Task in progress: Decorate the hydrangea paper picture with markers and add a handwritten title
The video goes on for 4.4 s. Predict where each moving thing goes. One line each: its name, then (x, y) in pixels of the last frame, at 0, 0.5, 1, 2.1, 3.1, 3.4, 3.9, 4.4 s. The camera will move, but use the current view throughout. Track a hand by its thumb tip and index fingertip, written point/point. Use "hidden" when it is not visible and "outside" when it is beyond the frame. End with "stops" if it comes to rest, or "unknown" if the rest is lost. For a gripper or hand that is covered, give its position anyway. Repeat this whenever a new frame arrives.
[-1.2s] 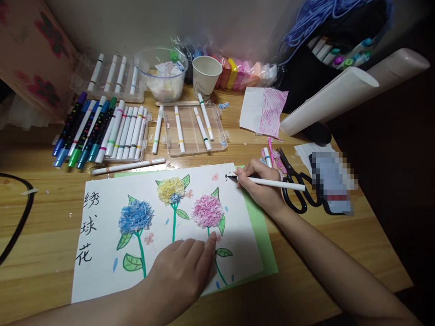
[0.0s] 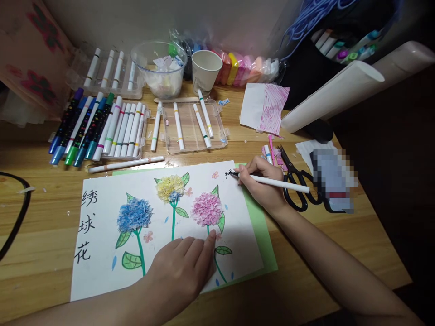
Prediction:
white marker with black tip: (269, 181) (272, 182) (273, 182) (272, 184) (281, 204) (279, 197) (274, 201) (274, 202)
left hand: (209, 253)/(217, 234) (210, 251)/(217, 231) (209, 253)/(217, 233) (209, 253)/(217, 234) (214, 263)/(229, 238) (207, 258)/(225, 236) stops
right hand: (239, 168)/(249, 181) (241, 168)/(252, 182) (240, 170)/(254, 183) (240, 173)/(253, 185) (242, 191)/(253, 195) (240, 182)/(250, 186) (236, 187)/(247, 200) (236, 189)/(247, 202)

